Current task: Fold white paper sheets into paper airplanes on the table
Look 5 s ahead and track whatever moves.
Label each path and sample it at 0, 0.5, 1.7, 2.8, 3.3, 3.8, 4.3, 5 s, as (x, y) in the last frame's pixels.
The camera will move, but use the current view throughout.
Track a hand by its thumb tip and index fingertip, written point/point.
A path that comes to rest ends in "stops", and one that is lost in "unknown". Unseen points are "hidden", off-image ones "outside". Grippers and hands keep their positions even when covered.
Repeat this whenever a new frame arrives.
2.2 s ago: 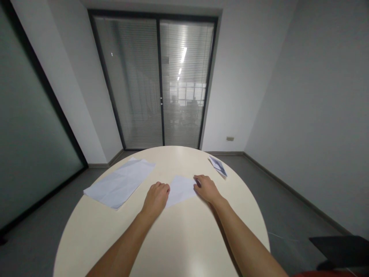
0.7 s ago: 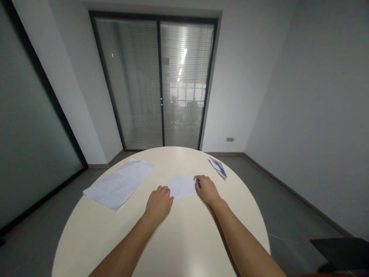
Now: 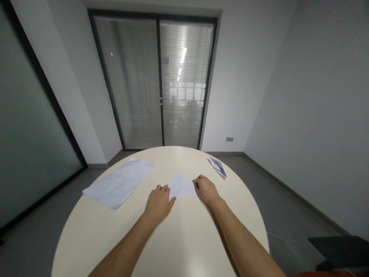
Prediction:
left hand: (174, 197)/(171, 193) (173, 195)/(169, 190) (171, 195)/(170, 190) (170, 193)/(169, 192) (165, 189)/(166, 187) (162, 188)/(164, 184) (162, 190)/(164, 181) (165, 191)/(171, 191)
right hand: (196, 183)/(193, 186) (186, 195)/(189, 183) (188, 195)/(189, 184) (189, 188)/(188, 187) (191, 184)/(191, 187) (194, 183)/(192, 183) (195, 182)/(191, 178) (180, 193)/(175, 189)

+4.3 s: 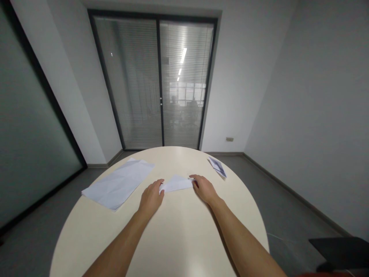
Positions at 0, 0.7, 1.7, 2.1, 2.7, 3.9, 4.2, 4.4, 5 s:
left hand: (161, 190)/(163, 181) (164, 191)/(170, 190) (174, 194)/(173, 186) (176, 196)/(175, 188) (173, 197)/(175, 187) (174, 198)/(176, 188) stops
right hand: (194, 182)/(190, 177) (179, 193)/(174, 189) (186, 187)/(184, 182) (178, 194)/(176, 186) (175, 190)/(177, 190) (178, 192)/(179, 188) (181, 193)/(181, 188) (184, 192)/(184, 188) (188, 195)/(186, 183)

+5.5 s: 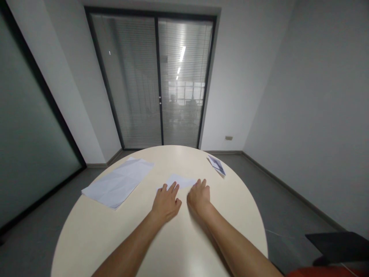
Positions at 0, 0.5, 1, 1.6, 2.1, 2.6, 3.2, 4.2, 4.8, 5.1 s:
folded white paper: (178, 182) (176, 182) (175, 183) (175, 184) (176, 183) (176, 183) (178, 183) (177, 184) (176, 188) (177, 190)
left hand: (177, 199)/(179, 186) (177, 199)/(177, 187) (174, 201)/(167, 191) (168, 202)/(164, 201) (165, 199)/(160, 194) (178, 199)/(180, 185) (180, 200)/(180, 186) (179, 199)/(180, 188) (177, 194)/(177, 192) (179, 196)/(178, 191)
right hand: (191, 191)/(193, 182) (179, 192)/(178, 182) (179, 192)/(178, 182) unknown

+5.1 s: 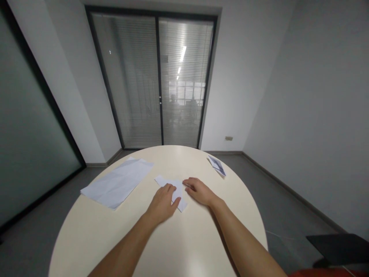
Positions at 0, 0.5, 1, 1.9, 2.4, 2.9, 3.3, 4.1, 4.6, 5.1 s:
folded white paper: (176, 190) (174, 188) (176, 186) (180, 182) (180, 185) (178, 184) stops
left hand: (178, 197)/(178, 192) (178, 200)/(176, 192) (174, 197)/(175, 192) (172, 191)/(175, 189) (169, 188)/(172, 187) (167, 186)/(168, 185) (164, 187)/(164, 184) (160, 192)/(163, 183) (161, 192)/(161, 186) (161, 192)/(162, 195)
right hand: (186, 189)/(181, 184) (187, 191)/(181, 185) (184, 194)/(180, 187) (186, 186)/(184, 185) (185, 188)/(183, 179) (188, 183)/(187, 183) (192, 183)/(189, 177) (194, 185)/(192, 182) (194, 185)/(192, 186) (194, 189)/(194, 191)

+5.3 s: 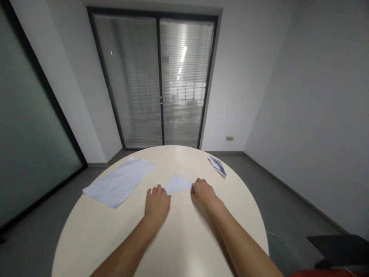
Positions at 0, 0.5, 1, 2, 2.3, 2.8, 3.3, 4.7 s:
left hand: (168, 194)/(164, 193) (170, 198)/(168, 196) (168, 196)/(165, 195) (162, 193)/(165, 196) (165, 192)/(166, 195) (168, 193)/(168, 192) (167, 190)/(167, 192) (169, 188)/(169, 185)
right hand: (195, 189)/(194, 191) (194, 189)/(191, 188) (195, 188)/(192, 188) (189, 188)/(191, 188) (188, 188)/(192, 188) (192, 188)/(192, 189) (193, 185)/(192, 184) (191, 175)/(186, 172)

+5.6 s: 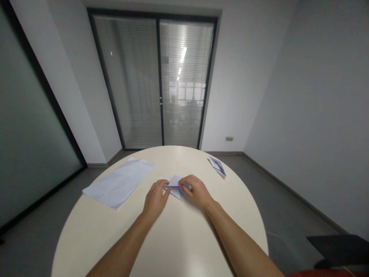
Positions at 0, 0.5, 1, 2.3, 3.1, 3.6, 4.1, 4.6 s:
left hand: (168, 188)/(169, 183) (170, 193)/(174, 190) (172, 194)/(174, 194) (174, 197)/(177, 197) stops
right hand: (182, 186)/(179, 185) (184, 195)/(179, 195) (181, 196)/(177, 193) (180, 202)/(178, 192) (182, 201)/(178, 198) (183, 195)/(179, 195) (180, 194)/(178, 194) (180, 195)/(180, 196)

